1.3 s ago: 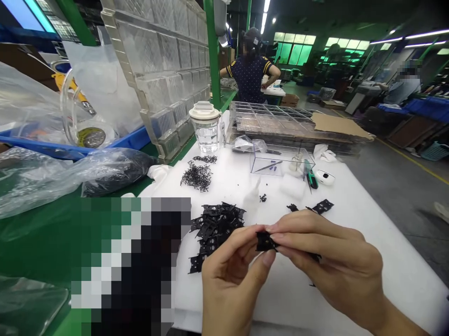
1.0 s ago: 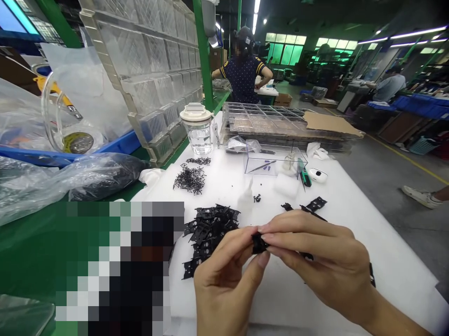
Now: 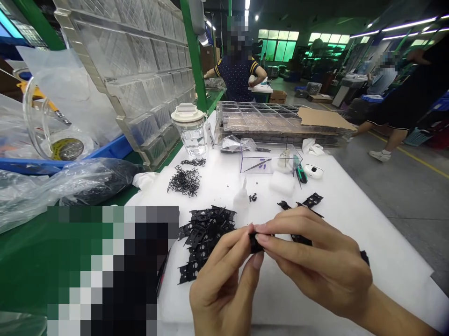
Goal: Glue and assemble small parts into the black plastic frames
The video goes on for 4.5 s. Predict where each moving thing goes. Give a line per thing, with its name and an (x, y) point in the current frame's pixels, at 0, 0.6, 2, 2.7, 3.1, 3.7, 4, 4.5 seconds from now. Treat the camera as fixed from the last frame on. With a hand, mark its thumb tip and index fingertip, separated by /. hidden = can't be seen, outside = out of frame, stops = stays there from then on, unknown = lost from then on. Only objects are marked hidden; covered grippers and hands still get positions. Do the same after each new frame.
black plastic frame: (255, 242) (249, 242) (257, 249) (259, 252) (261, 252) (261, 253) (259, 256) (263, 249)
left hand: (258, 253)/(259, 234) (259, 253)/(256, 233) (268, 265)/(250, 243) (268, 267)/(249, 245) (269, 270)/(249, 245) (266, 269)/(245, 246) (266, 269)/(246, 248) (272, 267)/(253, 243)
right hand: (277, 247)/(258, 243) (273, 260)/(253, 248) (286, 255)/(260, 258) (288, 256)/(261, 258) (293, 260)/(264, 254) (296, 266)/(265, 254) (294, 267)/(263, 257) (283, 248)/(269, 242)

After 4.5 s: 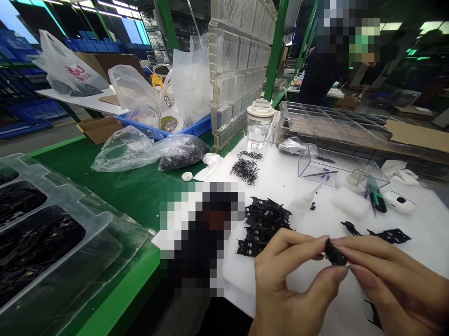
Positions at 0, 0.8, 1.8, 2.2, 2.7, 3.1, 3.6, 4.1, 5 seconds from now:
black plastic frame: (335, 254) (337, 259) (318, 257) (305, 256) (306, 254) (308, 256) (324, 264) stops
white glue bottle with needle tip: (303, 201) (303, 201) (303, 201) (303, 201) (305, 195) (431, 229) outside (444, 237) (438, 239)
left hand: (351, 275)/(338, 240) (345, 274)/(336, 242) (326, 262)/(329, 258) (318, 247)/(313, 261) (313, 245)/(309, 264) (317, 249)/(310, 265) (334, 260)/(329, 276) (330, 256)/(328, 272) (335, 259)/(329, 274)
right hand: (352, 264)/(339, 250) (347, 263)/(347, 262) (341, 255)/(339, 253) (359, 236)/(351, 230) (296, 194)/(314, 207) (385, 219)/(374, 192) (441, 220)/(414, 241) (420, 216)/(398, 240) (414, 219)/(390, 243)

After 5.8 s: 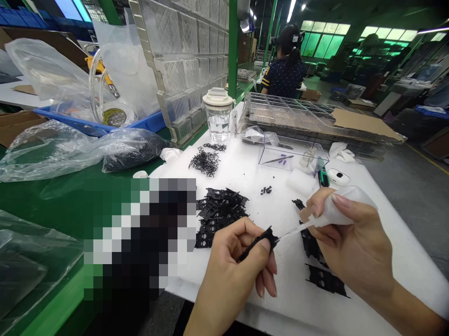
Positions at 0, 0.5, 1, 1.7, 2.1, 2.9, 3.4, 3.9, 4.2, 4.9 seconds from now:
black plastic frame: (260, 244) (260, 244) (261, 246) (259, 248) (259, 250) stops
white glue bottle with needle tip: (341, 207) (344, 208) (295, 197) (275, 220) stops
left hand: (273, 237)/(264, 248) (269, 237)/(264, 249) (273, 243)/(265, 250) (272, 244)/(265, 257) (277, 252)/(264, 258) (279, 253)/(272, 263) (276, 254)/(269, 260) (276, 255)/(266, 259) (276, 257)/(266, 261) (272, 254)/(264, 258)
right hand: (330, 193)/(318, 218) (335, 193)/(322, 219) (284, 204)/(281, 188) (317, 172)/(318, 162) (314, 143)/(320, 145) (316, 149)/(318, 149) stops

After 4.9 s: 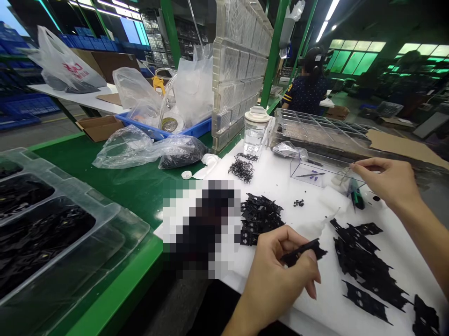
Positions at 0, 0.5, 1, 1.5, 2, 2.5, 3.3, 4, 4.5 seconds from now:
black plastic frame: (304, 252) (304, 252) (298, 244) (293, 241) stops
thin metal applicator rod: (348, 172) (351, 169) (387, 144) (328, 198) (322, 200) (324, 205) (330, 205) (329, 206) (413, 138)
left hand: (318, 256)/(309, 258) (318, 255)/(309, 256) (306, 242)/(301, 250) (301, 236)/(295, 243) stops
right hand: (352, 167)/(354, 168) (355, 165)/(358, 165) (388, 142)/(396, 138) (327, 189)/(334, 189) (324, 198)/(329, 195) (323, 204)/(327, 202) (326, 204)/(332, 201) (327, 202)/(333, 203) (399, 141)/(405, 140)

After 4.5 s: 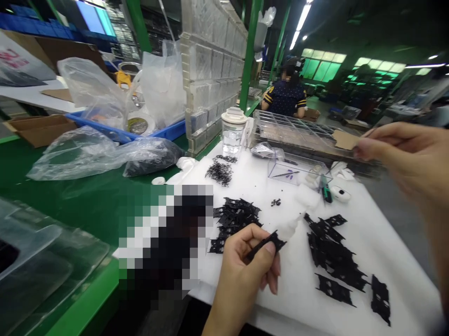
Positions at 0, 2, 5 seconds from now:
left hand: (275, 239)/(269, 249) (275, 247)/(255, 229) unknown

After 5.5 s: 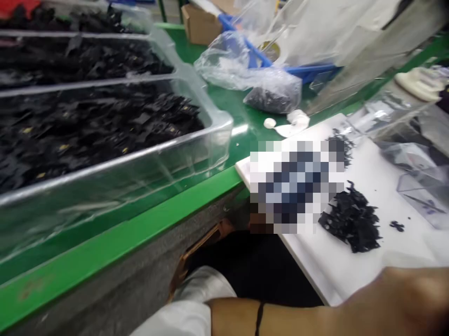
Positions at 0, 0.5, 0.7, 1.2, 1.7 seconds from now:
black plastic frame: hidden outside outside (382, 167) (365, 181)

